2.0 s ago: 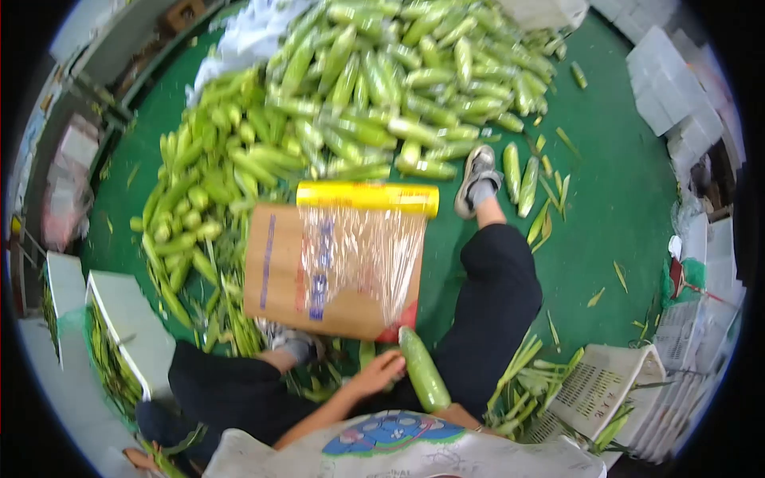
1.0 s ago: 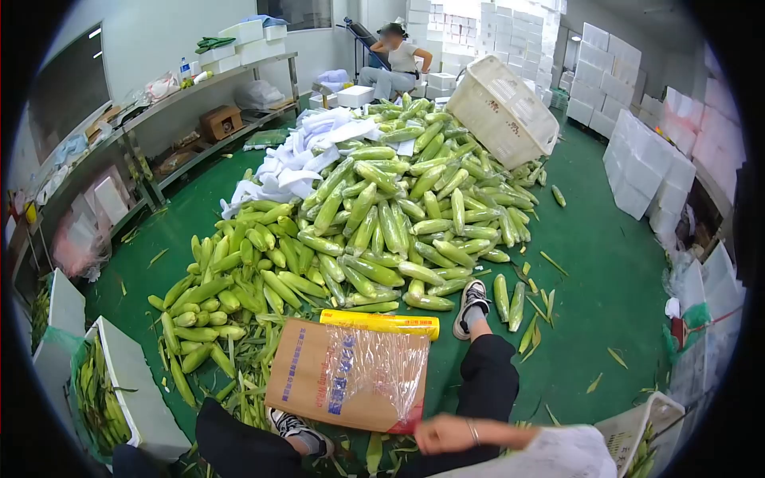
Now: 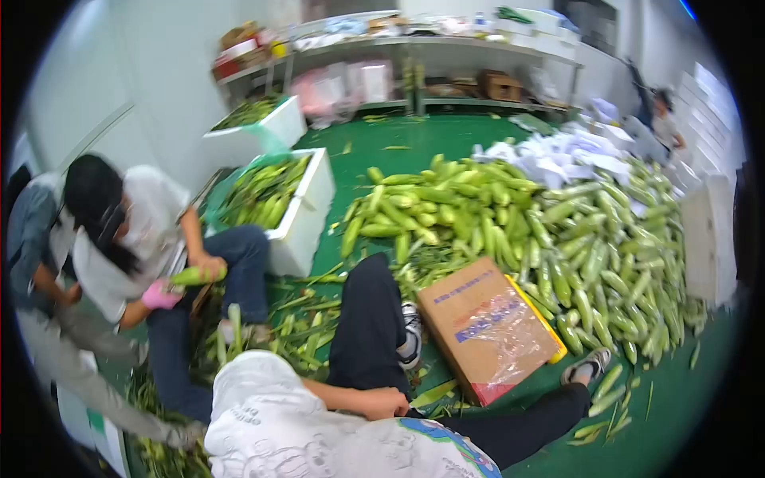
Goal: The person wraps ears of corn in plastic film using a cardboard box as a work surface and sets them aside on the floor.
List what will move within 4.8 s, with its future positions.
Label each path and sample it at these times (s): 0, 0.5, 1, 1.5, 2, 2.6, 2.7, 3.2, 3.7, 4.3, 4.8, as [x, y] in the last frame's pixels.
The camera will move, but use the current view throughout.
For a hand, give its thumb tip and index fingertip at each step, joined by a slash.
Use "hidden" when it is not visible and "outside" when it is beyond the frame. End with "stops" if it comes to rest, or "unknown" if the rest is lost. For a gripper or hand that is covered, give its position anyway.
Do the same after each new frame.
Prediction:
ear of corn: hidden hidden hidden hidden hidden [378, 280] [364, 280] [520, 276] [492, 353] [502, 328] [470, 358]
left hand: [399, 427]/[397, 419] [391, 421]/[388, 416] [419, 397]/[419, 387] [342, 283]/[347, 285] [391, 257]/[388, 256] [380, 271]/[385, 278] [369, 268]/[377, 273] [493, 289]/[514, 265] [473, 342]/[498, 341] [464, 327]/[456, 323] [484, 345]/[480, 341]
right hand: [467, 444]/[463, 446] [428, 439]/[428, 438] [436, 451]/[435, 449] [473, 359]/[474, 348] [442, 317]/[442, 316] [472, 382]/[476, 381] [479, 388]/[484, 386] [494, 379]/[511, 376] [509, 374]/[514, 368] [496, 348]/[517, 335] [463, 364]/[482, 351]

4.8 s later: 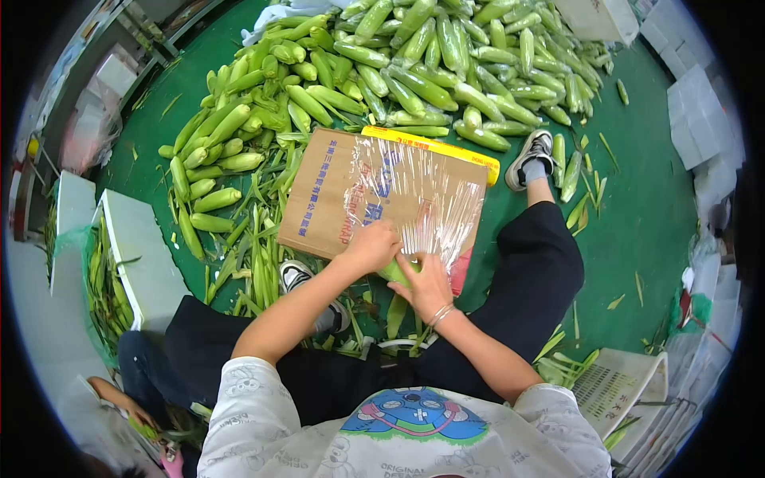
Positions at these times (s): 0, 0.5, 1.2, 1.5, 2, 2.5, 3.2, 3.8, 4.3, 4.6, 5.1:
ear of corn: [394, 270] [427, 217] [369, 307] [397, 315] [498, 83] hidden hidden hidden hidden hidden hidden
ear of corn: [241, 163] [241, 163] [241, 163] [241, 163] [241, 163] [205, 163] [408, 230] [395, 241] [389, 231] [381, 261] [374, 268]
left hand: [398, 239]/[389, 237] [408, 226]/[406, 195] [371, 315]/[347, 322] [395, 265]/[388, 265] [249, 163]/[243, 157] [214, 172]/[209, 169] [414, 249]/[433, 219] [298, 199]/[302, 212] [341, 253]/[326, 260] [323, 211]/[318, 218] [352, 228]/[349, 243]
right hand: [394, 285]/[401, 253] [412, 190]/[404, 194] [405, 279]/[400, 268] [421, 311]/[402, 320] [505, 82]/[508, 91] [472, 212]/[473, 200] [467, 243]/[464, 238] [405, 264]/[410, 227] [398, 259]/[412, 225] [393, 287]/[400, 247] [386, 296]/[395, 257]

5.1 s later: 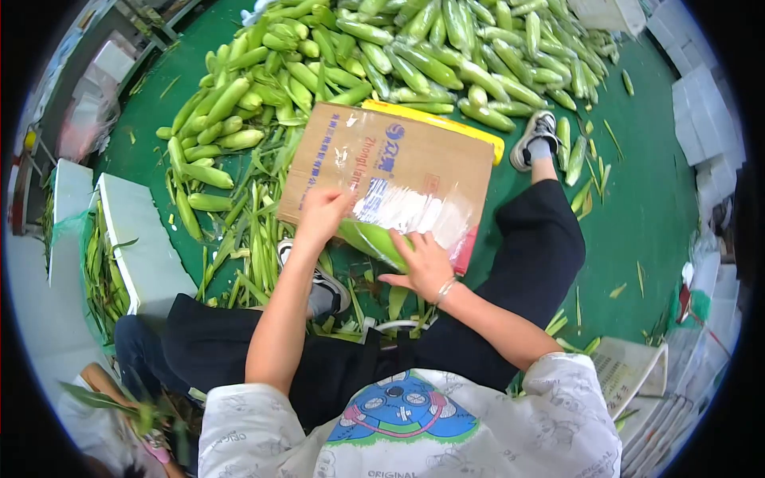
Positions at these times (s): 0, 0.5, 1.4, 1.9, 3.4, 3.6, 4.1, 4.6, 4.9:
ear of corn: [377, 244] [424, 204] [376, 278] [470, 68] hidden hidden hidden hidden hidden
ear of corn: [349, 97] [349, 97] [349, 97] [349, 97] [400, 188] [403, 209] [408, 206] [372, 247] [375, 228]
left hand: [355, 200]/[351, 216] [413, 206]/[415, 174] [371, 282]/[355, 282] [381, 82]/[372, 75] [331, 174]/[332, 183] [385, 160]/[385, 164] [386, 223]/[400, 185] [351, 271]/[369, 240] [370, 220]/[360, 180]
right hand: [390, 272]/[400, 231] [436, 160]/[441, 151] [422, 255]/[409, 259] [461, 82]/[466, 92] [421, 212]/[425, 182] [411, 220]/[413, 189] [447, 250]/[455, 239] [387, 275]/[405, 265] [413, 205]/[429, 199]

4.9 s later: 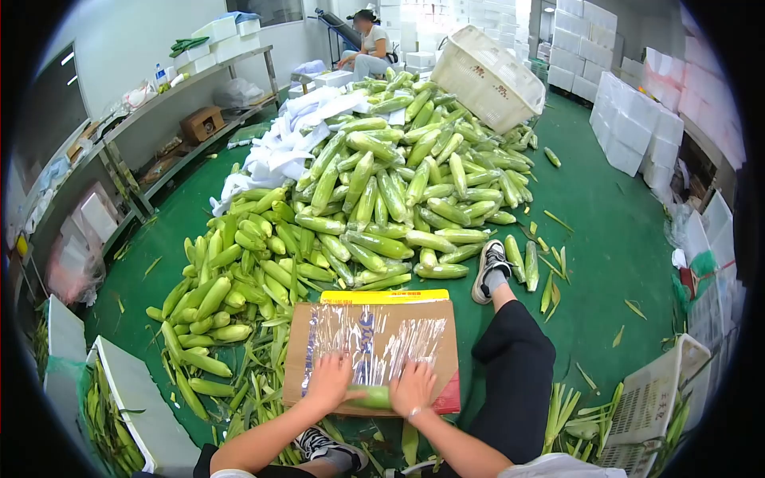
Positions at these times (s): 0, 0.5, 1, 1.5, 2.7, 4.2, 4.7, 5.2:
ear of corn: [372, 397] [385, 397] [393, 442] outside hidden hidden hidden hidden
ear of corn: [210, 387] [210, 387] [210, 387] [210, 387] [203, 380] [381, 373] [381, 407] [396, 371]
left hand: [365, 395]/[348, 366] [378, 408]/[367, 386] outside outside [202, 373]/[203, 376] [355, 402]/[329, 398] [321, 391]/[323, 403] [380, 361]/[371, 346]
right hand: [396, 375]/[408, 367] [374, 382]/[369, 371] [379, 406]/[374, 381] [425, 477]/outside [412, 296]/[409, 286] [398, 384]/[403, 361] [399, 421]/[399, 393] [405, 335]/[412, 326]

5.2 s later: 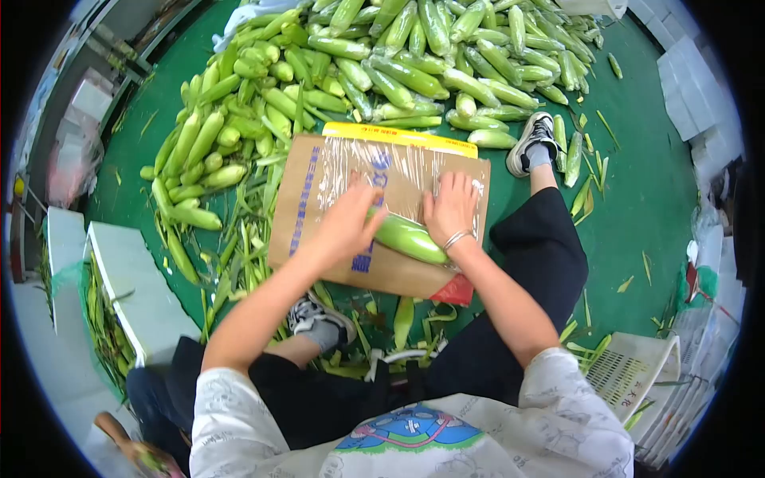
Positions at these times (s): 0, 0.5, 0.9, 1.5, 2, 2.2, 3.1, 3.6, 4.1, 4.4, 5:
ear of corn: [406, 237] [409, 278] [381, 376] [403, 161] [504, 106] [521, 122] stops
ear of corn: [195, 217] [195, 217] [195, 217] [195, 217] [199, 216] [198, 160] [406, 186] [390, 287] [419, 212] [416, 239] [377, 342]
left hand: [391, 224]/[382, 201] [397, 295]/[384, 276] [376, 391]/[359, 395] [324, 181]/[313, 169] [199, 206]/[194, 215] [214, 175]/[208, 167] [348, 220]/[331, 202] [393, 256]/[388, 253] [393, 225]/[394, 184] [401, 252]/[390, 224] [375, 331]/[352, 333]
right hand: [428, 194]/[440, 183] [378, 238]/[378, 206] [394, 298]/[385, 274] [392, 215]/[398, 216] [487, 119]/[489, 107] [456, 224]/[458, 208] [412, 212]/[428, 179] [391, 304]/[396, 268] [406, 172]/[409, 170] [393, 216]/[385, 202] [424, 323]/[415, 324]

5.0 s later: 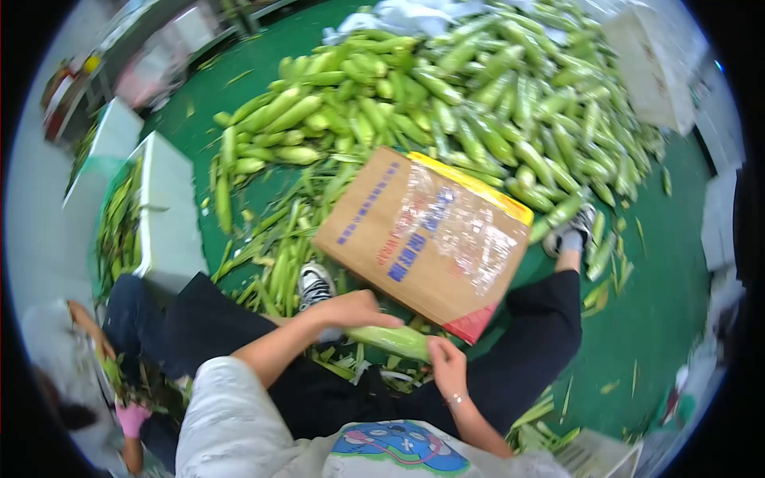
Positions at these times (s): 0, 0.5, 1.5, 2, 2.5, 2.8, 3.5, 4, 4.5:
ear of corn: [390, 339] [531, 154] [553, 182] [561, 192] stops
ear of corn: [298, 155] [298, 155] [500, 274] [426, 208] [436, 251] [448, 248] [413, 264] [422, 264] [356, 358]
left hand: [393, 328]/[368, 326] [383, 147]/[382, 145] [434, 268]/[430, 250] [403, 230]/[389, 232] [433, 220]/[436, 214] [429, 234]/[446, 210] [416, 242]/[435, 215] [430, 256]/[439, 229] [385, 360]/[374, 378]
right hand: [435, 338]/[426, 339] [525, 179]/[527, 186] [504, 263]/[497, 257] [455, 228]/[468, 193] [447, 249]/[450, 216] [461, 269]/[480, 257] [459, 244]/[481, 233] [444, 229]/[438, 231] [426, 260]/[441, 232]

